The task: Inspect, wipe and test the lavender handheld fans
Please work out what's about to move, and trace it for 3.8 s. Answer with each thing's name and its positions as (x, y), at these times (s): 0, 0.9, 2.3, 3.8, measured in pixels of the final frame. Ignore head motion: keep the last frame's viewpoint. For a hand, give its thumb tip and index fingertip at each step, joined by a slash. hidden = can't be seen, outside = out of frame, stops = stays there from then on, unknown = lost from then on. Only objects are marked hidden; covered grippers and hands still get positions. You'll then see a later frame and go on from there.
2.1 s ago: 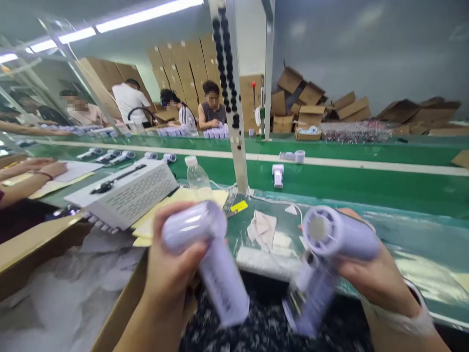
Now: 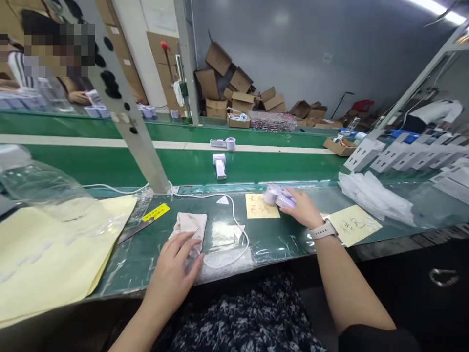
lavender handheld fan: (278, 197) (332, 200) hidden hidden
lavender handheld fan: (286, 198) (341, 198) hidden hidden
lavender handheld fan: (220, 165) (221, 167) (186, 229) (186, 229)
white wiping cloth: (189, 231) (159, 224) (152, 232) (152, 232)
left hand: (199, 251)/(199, 243) (170, 247)/(179, 232) (222, 336)/(223, 323) unknown
right hand: (283, 207)/(286, 187) (217, 186)/(221, 179) (242, 236)/(240, 232) (241, 240)/(243, 237)

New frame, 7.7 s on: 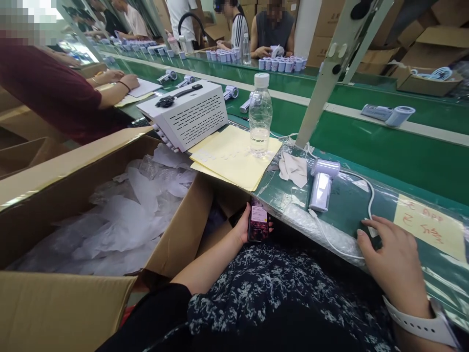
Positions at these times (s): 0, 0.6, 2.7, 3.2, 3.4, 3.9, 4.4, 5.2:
lavender handheld fan: (247, 104) (247, 104) (247, 104) (247, 104) (247, 104) (247, 104) (247, 104) (277, 109)
clear plastic water bottle: (260, 115) (260, 115) (260, 115) (260, 115) (260, 115) (260, 115) (228, 98) (222, 103)

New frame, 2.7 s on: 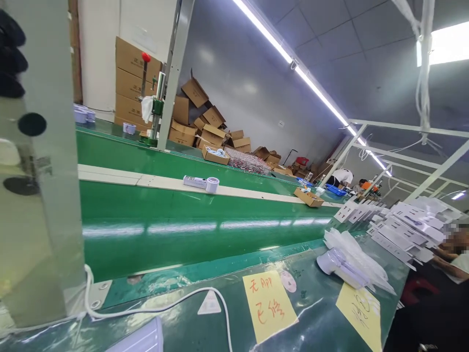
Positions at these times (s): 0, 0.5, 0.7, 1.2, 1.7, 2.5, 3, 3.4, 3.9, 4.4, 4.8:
lavender handheld fan: (141, 339) (141, 339) (141, 339) (141, 339) outside outside outside outside hidden hidden hidden
white charging cable: (222, 305) (222, 305) (222, 305) (222, 305) (222, 305) (222, 305) (222, 305) (222, 305) outside outside outside

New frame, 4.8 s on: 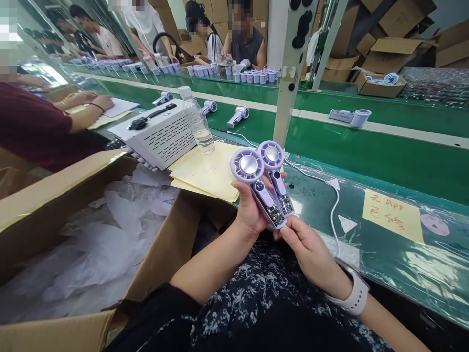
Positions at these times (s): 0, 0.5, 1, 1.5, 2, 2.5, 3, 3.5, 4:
lavender handheld fan: (276, 174) (273, 176) (274, 178) (247, 178) (274, 200) (289, 232) (296, 228) (300, 248) (293, 247)
lavender handheld fan: (256, 186) (251, 187) (255, 191) (222, 183) (250, 202) (266, 224) (273, 220) (281, 235) (276, 234)
white wiping cloth: hidden hidden hidden (269, 175) (287, 170) (304, 210) (311, 194) (297, 209) (286, 212)
white charging cable: (333, 215) (331, 215) (330, 214) (337, 196) stops
left hand: (233, 179)/(270, 190) (226, 176)/(268, 191) (232, 190)/(270, 200) (198, 179)/(240, 192) (229, 187)/(264, 210) (246, 207)/(277, 241) (253, 199)/(280, 237) (270, 208)/(287, 252) (266, 210)/(283, 250)
right hand: (280, 228)/(279, 242) (288, 218)/(290, 243) (286, 220)/(286, 241) (276, 169)/(272, 170) (287, 167)/(283, 173) (291, 210)/(274, 188) (312, 177)/(296, 188) (288, 224)/(266, 199) (278, 206)/(262, 200)

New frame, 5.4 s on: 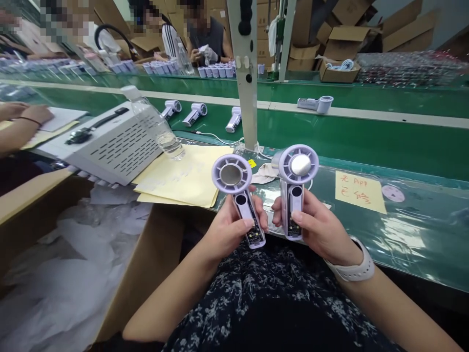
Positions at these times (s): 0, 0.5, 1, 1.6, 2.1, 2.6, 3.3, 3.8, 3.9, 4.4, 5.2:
lavender handheld fan: (296, 189) (286, 192) (286, 193) (289, 197) (288, 197) (292, 209) (303, 212) (311, 207) (309, 205) (301, 204) (301, 207)
lavender handheld fan: (239, 198) (244, 197) (245, 197) (246, 198) (247, 198) (258, 205) (257, 208) (269, 207) (268, 205) stops
left hand: (257, 222)/(256, 193) (259, 217)/(257, 193) (258, 215)/(255, 195) (256, 206)/(255, 198) (257, 206)/(253, 198) (248, 201)/(249, 202) (253, 202)/(269, 214) (268, 221)/(267, 198) (266, 219)/(266, 197) (262, 216)/(267, 193) (267, 218)/(267, 195)
right hand: (289, 213)/(284, 201) (280, 207)/(276, 200) (283, 211)/(277, 206) (285, 204)/(280, 209) (285, 203)/(279, 206) (299, 199)/(281, 202) (306, 196)/(291, 210) (317, 192)/(299, 192) (312, 192)/(298, 188) (304, 194)/(292, 181) (309, 199)/(294, 181)

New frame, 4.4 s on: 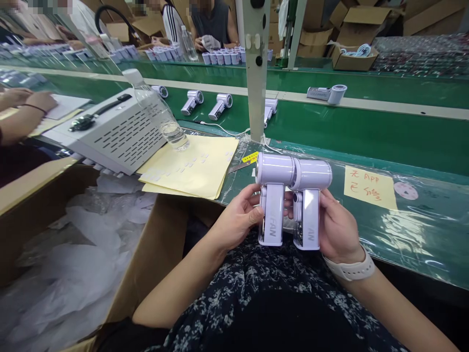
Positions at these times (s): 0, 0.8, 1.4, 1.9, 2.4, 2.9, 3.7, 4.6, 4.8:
lavender handheld fan: (309, 198) (309, 201) hidden hidden (459, 208) (432, 194) hidden hidden hidden
lavender handheld fan: (273, 195) (273, 196) (253, 192) (230, 187) (201, 182) (271, 245) (246, 197) (260, 202) (259, 203)
white wiping cloth: (271, 166) (271, 166) (271, 166) (271, 166) (271, 166) (271, 166) (272, 169) (278, 173) (276, 174)

